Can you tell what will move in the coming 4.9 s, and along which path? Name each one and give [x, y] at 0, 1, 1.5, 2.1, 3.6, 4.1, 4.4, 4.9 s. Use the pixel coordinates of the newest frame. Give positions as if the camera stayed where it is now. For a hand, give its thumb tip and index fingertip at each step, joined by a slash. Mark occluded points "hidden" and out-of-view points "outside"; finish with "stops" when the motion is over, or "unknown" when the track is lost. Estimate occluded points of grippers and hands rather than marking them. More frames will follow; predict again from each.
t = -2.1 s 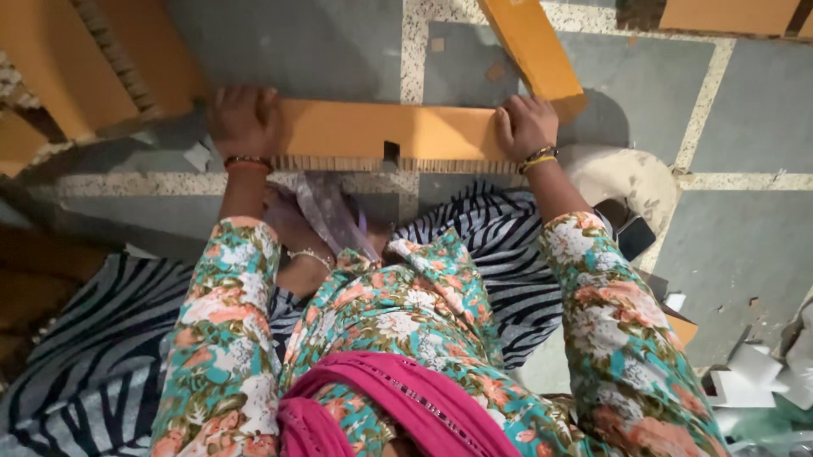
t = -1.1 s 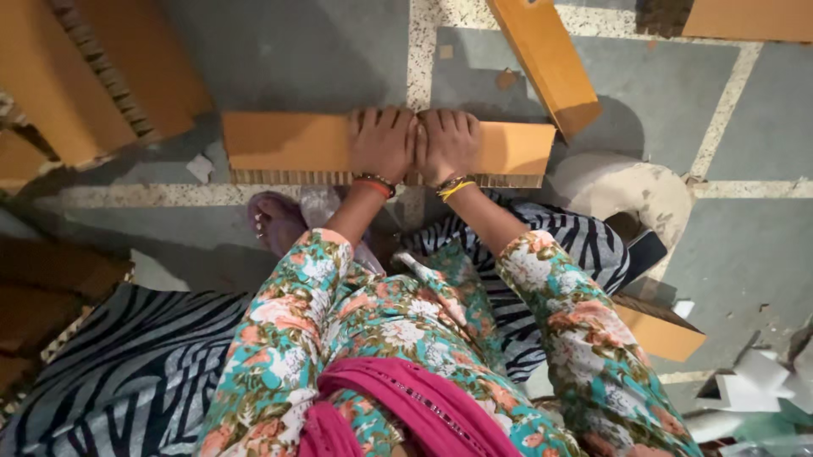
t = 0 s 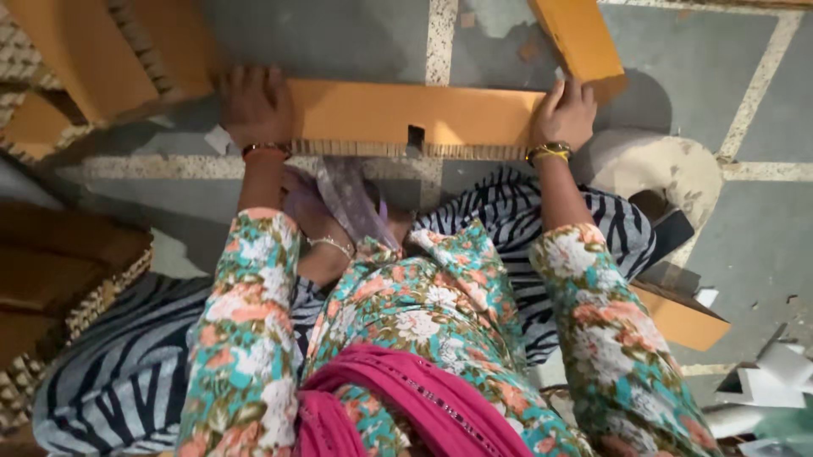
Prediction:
long orange honeycomb cardboard block: [404, 118] [395, 107] [394, 99] [393, 107] [393, 106] [396, 106] [401, 126] [383, 100]
left hand: [274, 72]/[267, 80] [371, 79]/[359, 74] [378, 71]/[370, 67] [349, 127]/[337, 83] [406, 77]/[393, 76] [404, 76]/[394, 73] [410, 128]/[400, 99] [396, 138]/[418, 75]
right hand: [558, 82]/[566, 73] [391, 85]/[402, 78] [383, 72]/[391, 73] [413, 83]/[418, 79] [412, 80]/[420, 72] [412, 78]/[419, 75] [431, 121]/[429, 101] [517, 80]/[545, 47]

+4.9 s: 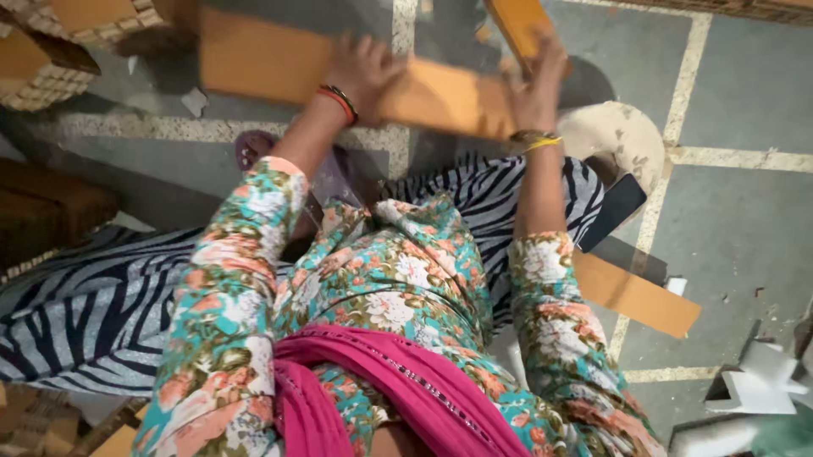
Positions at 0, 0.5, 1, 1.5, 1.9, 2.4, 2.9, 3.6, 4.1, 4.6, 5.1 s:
long orange honeycomb cardboard block: [368, 81] [398, 35] [353, 26] [336, 26] stops
folded orange cardboard edge strip: [518, 23] [518, 23] [518, 23] outside outside [156, 6] [281, 275] [124, 77] [132, 67] [241, 64] [40, 166]
left hand: [382, 121]/[406, 56] outside [353, 179]/[358, 177] [338, 194]/[341, 190] [340, 177]/[334, 174] [357, 156]/[335, 75] [355, 143]/[367, 116] [361, 118]/[308, 48] [383, 101]/[337, 23] [394, 253]/[403, 233] [323, 153]/[206, 33]
right hand: [507, 65]/[536, 32] [403, 102]/[438, 36] [445, 80]/[454, 35] [523, 75]/[568, 51] [506, 40]/[509, 61] [367, 169]/[369, 104] [351, 151]/[366, 100] [384, 124]/[381, 107] [415, 104]/[415, 80] [439, 122]/[487, 67] [337, 136]/[338, 98]

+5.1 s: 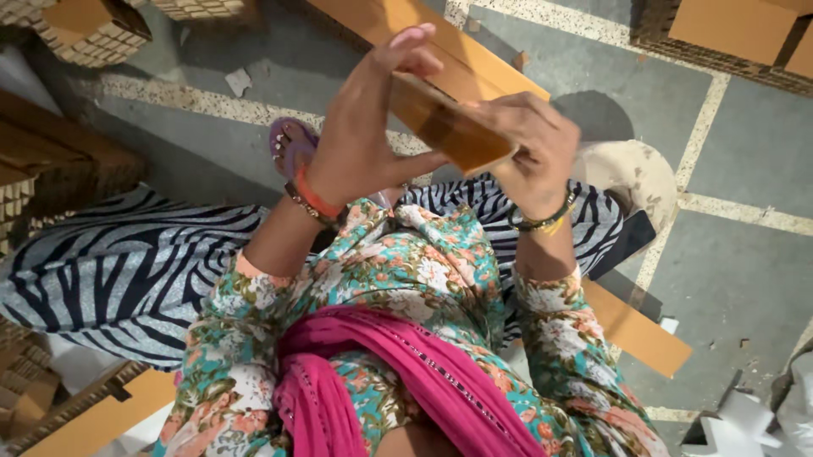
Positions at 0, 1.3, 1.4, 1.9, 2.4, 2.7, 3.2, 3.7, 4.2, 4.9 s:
folded orange cardboard edge strip: [451, 124] [424, 128] [426, 134] [428, 130] [419, 88] [371, 96] [389, 109] [393, 116] [389, 122] [409, 126]
left hand: [457, 155]/[424, 34] [427, 147]/[398, 100] [421, 157]/[403, 74] [438, 124]/[413, 109] [437, 114]/[400, 55] [392, 113]/[330, 44] [416, 134]/[370, 65] [420, 144]/[380, 65] [410, 142]/[398, 43] [412, 122]/[380, 98]
right hand: [464, 141]/[477, 109] [446, 147]/[444, 113] [449, 148]/[444, 113] [440, 147]/[451, 122] [432, 125]/[445, 94] [468, 108]/[464, 83] [505, 80]/[493, 79] [433, 151]/[429, 105] [419, 149]/[411, 103] [418, 139]/[417, 112]

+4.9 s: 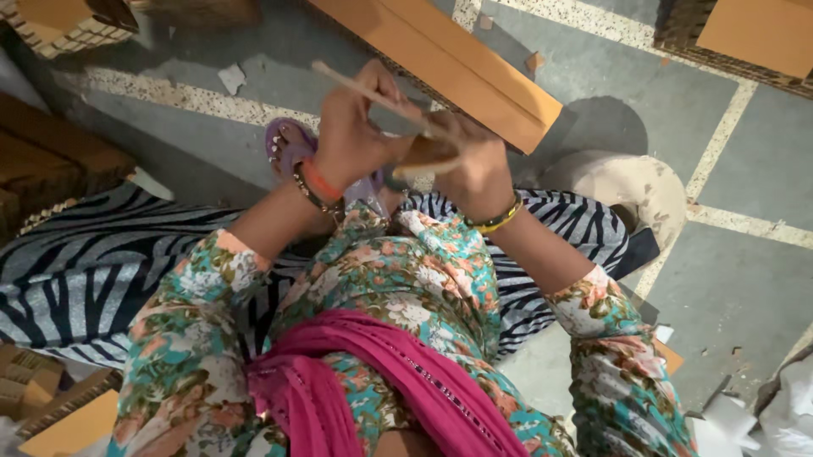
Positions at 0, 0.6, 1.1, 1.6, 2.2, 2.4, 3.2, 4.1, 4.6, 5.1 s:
folded orange cardboard edge strip: [419, 133] [419, 71] [420, 143] [394, 154] [360, 120] [353, 121] [372, 131] [353, 76] [379, 124] [468, 71]
left hand: [424, 129]/[390, 104] [440, 117]/[405, 68] [424, 154]/[414, 103] [421, 121]/[417, 113] [426, 118]/[393, 93] [423, 140]/[387, 82] [414, 150]/[403, 106] [411, 102]/[402, 86] [423, 130]/[412, 105] [450, 151]/[421, 51]
right hand: [429, 146]/[428, 118] [435, 120]/[455, 99] [435, 153]/[432, 120] [429, 156]/[435, 118] [428, 133]/[426, 104] [422, 143]/[426, 100] [432, 150]/[423, 105] [430, 107]/[432, 91] [425, 135]/[424, 102] [443, 137]/[445, 113]

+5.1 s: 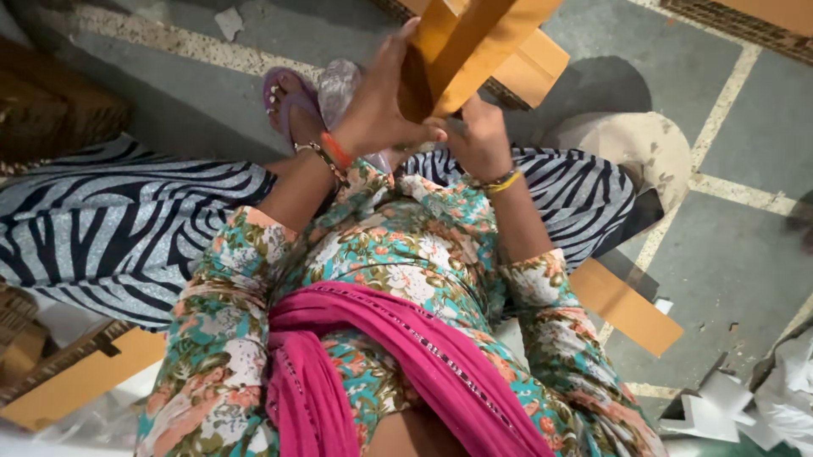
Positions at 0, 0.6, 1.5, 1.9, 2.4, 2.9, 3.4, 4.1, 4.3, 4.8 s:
folded orange cardboard edge strip: [467, 44] [472, 73] [439, 54] [434, 51] [438, 43] [444, 15] outside outside [435, 3] outside
left hand: [442, 135]/[413, 18] [446, 130]/[423, 40] [458, 95]/[405, 18] [456, 117]/[400, 15] [457, 94]/[392, 3] [462, 77]/[405, 9] [436, 87]/outside [434, 93]/[388, 36] [438, 85]/[394, 41] [436, 94]/[392, 44]
right hand: [435, 119]/[439, 92] [445, 126]/[448, 117] [465, 107]/[462, 95] [440, 119]/[446, 94] [448, 113]/[442, 104] [454, 87]/[456, 64] [437, 105]/[436, 86] [431, 100]/[431, 73] [434, 92]/[436, 72] [430, 104]/[427, 84]

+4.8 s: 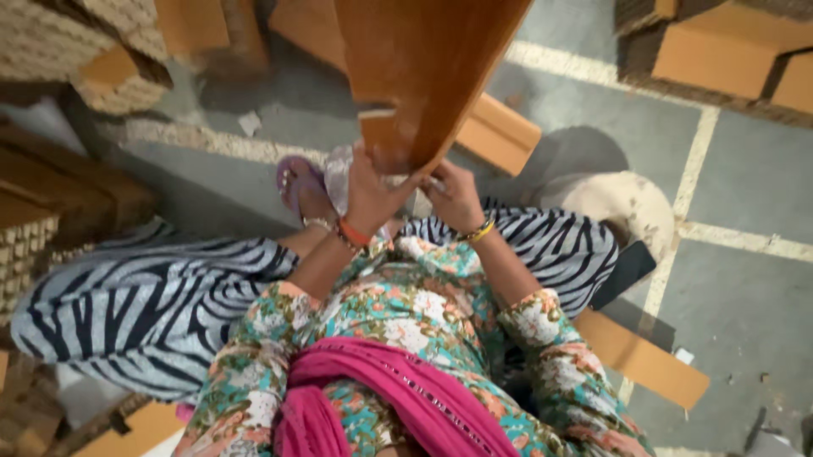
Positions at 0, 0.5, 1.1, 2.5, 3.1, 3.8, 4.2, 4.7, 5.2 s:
long orange honeycomb cardboard block: [476, 121] [476, 121] [476, 121] [476, 121] [476, 121] [476, 121] [425, 92] [435, 132] [404, 153]
folded orange cardboard edge strip: [417, 76] [406, 62] [424, 64] [393, 127] [406, 111] [408, 85] [399, 83] [439, 105] [453, 107]
left hand: [425, 175]/[385, 139] [422, 180]/[381, 141] [420, 176]/[386, 135] [340, 121]/[356, 99] [362, 143]/[359, 101] [372, 153]/[373, 128] [384, 170]/[389, 149] [400, 142]/[403, 109] [354, 78]/[380, 60]
right hand: [423, 182]/[418, 167] [415, 198]/[414, 171] [416, 193]/[412, 168] [442, 170]/[457, 129] [435, 151]/[442, 123] [431, 137]/[449, 104] [419, 143]/[434, 78] [464, 158]/[468, 101] [469, 144]/[475, 96]

